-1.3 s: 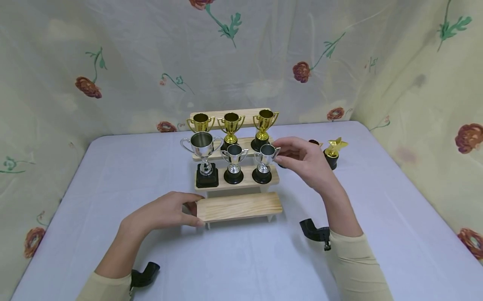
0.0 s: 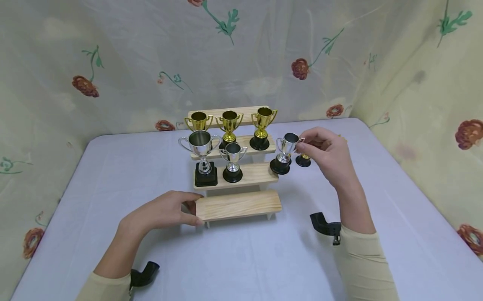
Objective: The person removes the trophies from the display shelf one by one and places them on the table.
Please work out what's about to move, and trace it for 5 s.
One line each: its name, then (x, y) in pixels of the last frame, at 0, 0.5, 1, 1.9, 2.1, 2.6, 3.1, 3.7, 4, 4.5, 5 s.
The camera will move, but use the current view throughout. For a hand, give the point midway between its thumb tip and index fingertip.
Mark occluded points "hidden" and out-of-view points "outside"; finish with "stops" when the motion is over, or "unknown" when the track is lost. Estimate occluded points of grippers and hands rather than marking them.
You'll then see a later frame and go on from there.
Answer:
small silver trophy with round base: (285, 155) (292, 151) (295, 153) (292, 160) (293, 161) stops
right hand: (303, 144) (309, 140) (311, 142) (309, 149) (309, 150) (308, 153) (309, 155) (307, 158) (307, 159) (309, 156) (309, 152)

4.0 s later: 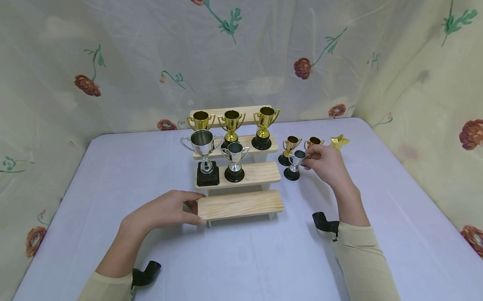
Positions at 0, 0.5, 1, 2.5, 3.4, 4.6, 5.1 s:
right hand: (309, 159) (311, 156) (312, 152) (283, 153) (267, 153) (252, 154) (253, 154)

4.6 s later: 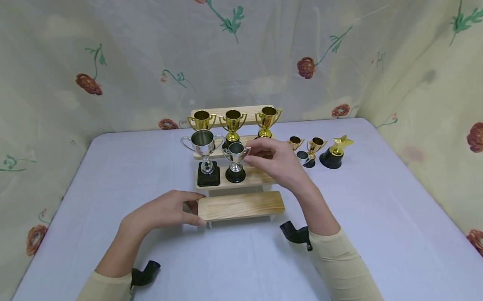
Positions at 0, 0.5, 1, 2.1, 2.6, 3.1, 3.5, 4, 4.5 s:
small silver trophy with round base: (235, 162) (237, 162) (246, 159) (270, 151) (286, 147) (297, 148) (304, 149) (314, 151) (318, 153)
right hand: (253, 155) (255, 155) (263, 151) (288, 142) (304, 139) (315, 136) (318, 136) (329, 137) (334, 139)

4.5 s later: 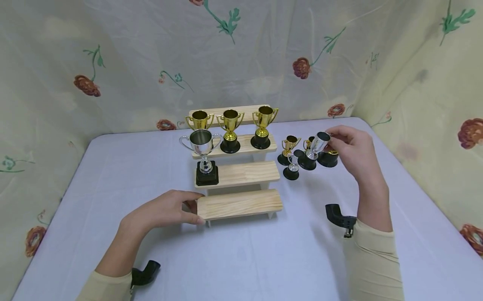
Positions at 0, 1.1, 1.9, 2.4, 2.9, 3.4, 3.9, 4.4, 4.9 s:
small silver trophy with round base: (314, 151) (326, 153) (317, 161) (314, 162) (313, 164) stops
right hand: (329, 137) (341, 138) (332, 150) (328, 152) (327, 154) (328, 154) (327, 155) (335, 151) (331, 147)

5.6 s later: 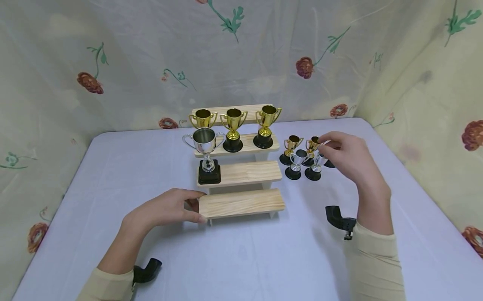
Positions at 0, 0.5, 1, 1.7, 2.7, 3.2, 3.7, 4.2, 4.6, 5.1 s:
right hand: (322, 144) (309, 143) (294, 146) (275, 151) (249, 159) (240, 161) (228, 158) (222, 162) (218, 162) (218, 163)

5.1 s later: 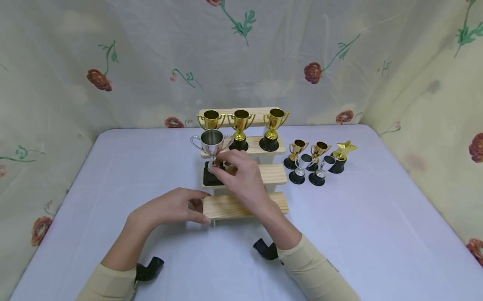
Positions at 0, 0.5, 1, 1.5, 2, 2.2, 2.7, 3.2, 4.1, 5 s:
large silver trophy with square base: (214, 157) (216, 158) (228, 155) (244, 149) (263, 148) (275, 146) (300, 142) (322, 139) (359, 135) (369, 143)
right hand: (223, 164) (228, 165) (236, 160) (251, 156) (270, 154) (280, 153) (304, 149) (321, 143) (355, 138) (366, 142)

